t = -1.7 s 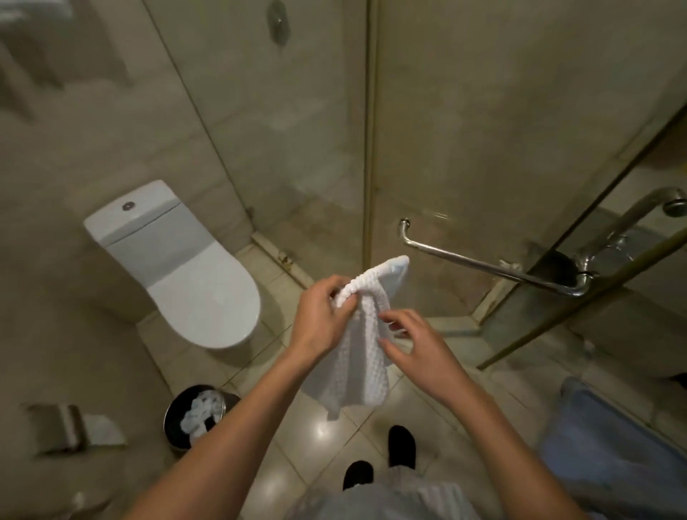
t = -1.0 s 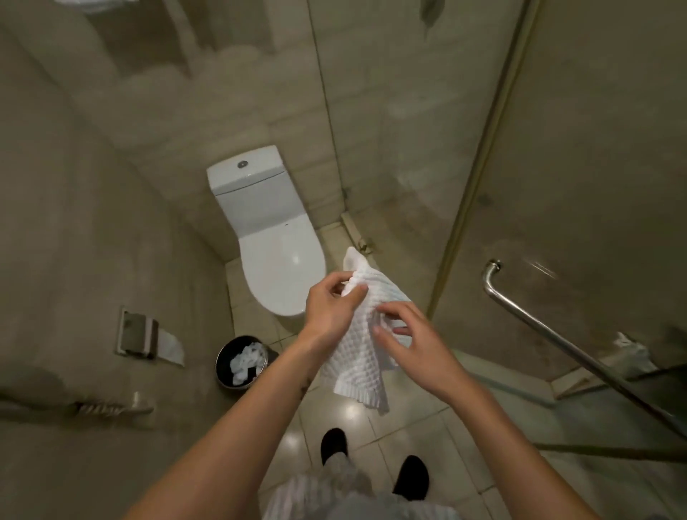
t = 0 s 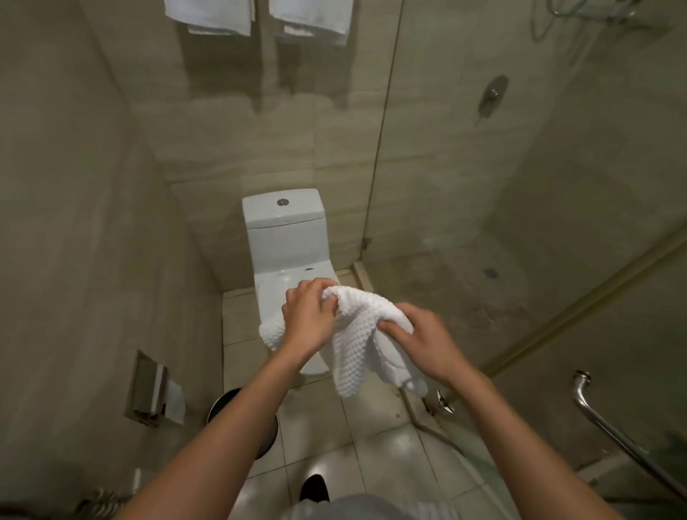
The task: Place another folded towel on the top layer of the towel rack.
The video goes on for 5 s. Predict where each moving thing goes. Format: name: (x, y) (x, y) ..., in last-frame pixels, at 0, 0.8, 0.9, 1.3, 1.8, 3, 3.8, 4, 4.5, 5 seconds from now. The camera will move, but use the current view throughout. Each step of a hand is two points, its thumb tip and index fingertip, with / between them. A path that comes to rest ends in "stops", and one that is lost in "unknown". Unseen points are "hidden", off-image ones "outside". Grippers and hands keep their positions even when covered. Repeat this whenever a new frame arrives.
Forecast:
white textured towel: (357, 330) (366, 283) (373, 278) (386, 329) (378, 310) (382, 316) (376, 315) (374, 318) (370, 327) (345, 314)
left hand: (330, 295)/(338, 286) (383, 315)/(368, 285) (375, 301)/(370, 295) (380, 278)/(369, 287) (366, 257)/(371, 274) (366, 282)/(370, 266) (360, 279)/(357, 263) (360, 281)/(355, 265) (343, 278)/(353, 270) (321, 290)/(319, 263)
right hand: (382, 323)/(380, 322) (378, 274)/(378, 281) (383, 268)/(379, 272) (395, 279)/(384, 274) (374, 294)/(369, 276) (380, 284)/(369, 291) (373, 285)/(355, 283) (371, 286)/(354, 280) (353, 290)/(345, 285) (350, 289)/(335, 278)

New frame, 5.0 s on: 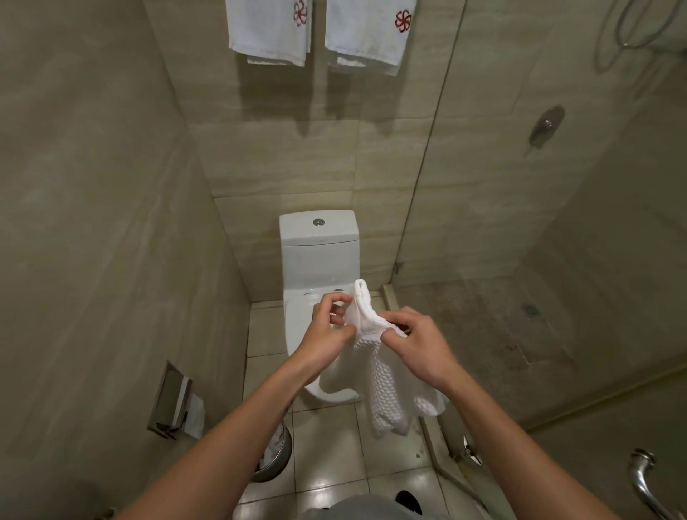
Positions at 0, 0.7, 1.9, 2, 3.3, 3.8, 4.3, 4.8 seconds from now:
white textured towel: (376, 359) (385, 315) (346, 276) (336, 276) (346, 296) (355, 281) (354, 266) (349, 270)
left hand: (352, 328)/(352, 300) (377, 297)/(377, 285) (340, 248)/(344, 246) (336, 247)/(341, 244) (346, 256)/(341, 273) (350, 242)/(347, 259) (344, 239)/(341, 255) (341, 231)/(341, 255)
right hand: (383, 333)/(368, 320) (409, 289)/(399, 275) (363, 258)/(365, 242) (350, 256)/(355, 239) (349, 265)/(372, 281) (362, 259)/(366, 279) (348, 267)/(347, 261) (361, 283)/(351, 275)

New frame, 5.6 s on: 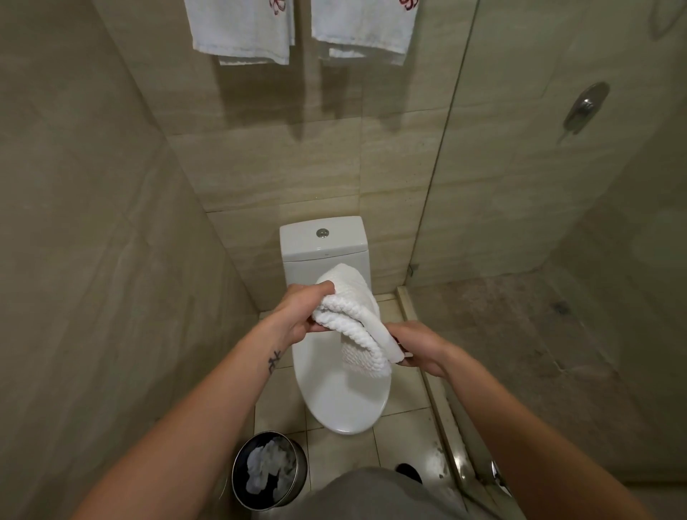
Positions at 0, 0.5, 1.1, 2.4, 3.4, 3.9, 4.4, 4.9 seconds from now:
white textured towel: (355, 318) (362, 300) (379, 309) (427, 138) outside outside outside outside
left hand: (334, 296)/(335, 300) (339, 283)/(341, 285) (348, 303)/(345, 300) (379, 135)/(385, 111) outside unknown
right hand: (378, 328)/(377, 342) (386, 324)/(375, 324) (410, 323)/(419, 299) (485, 137)/(458, 109) outside unknown

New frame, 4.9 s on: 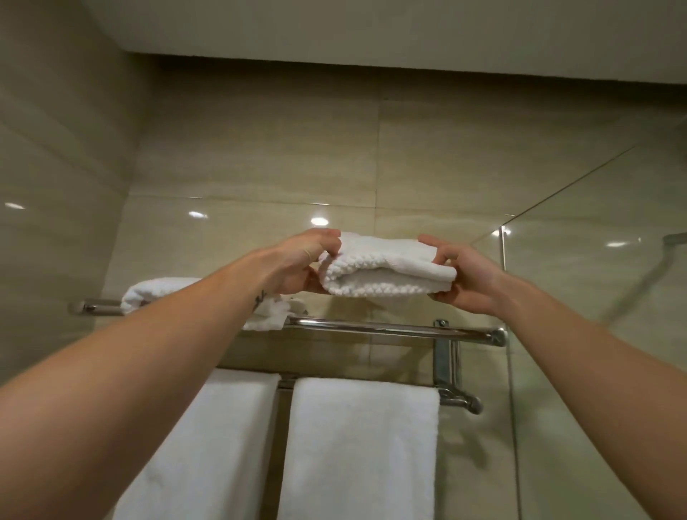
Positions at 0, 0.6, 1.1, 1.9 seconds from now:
white textured towel: (384, 267) (383, 294) (382, 307) (377, 314)
left hand: (339, 258)/(347, 238) (340, 285)/(337, 289) (337, 283)/(339, 290) (349, 289)/(343, 299)
right hand: (434, 270)/(414, 241) (427, 292)/(409, 286) (423, 299)/(415, 309) (410, 296)/(407, 313)

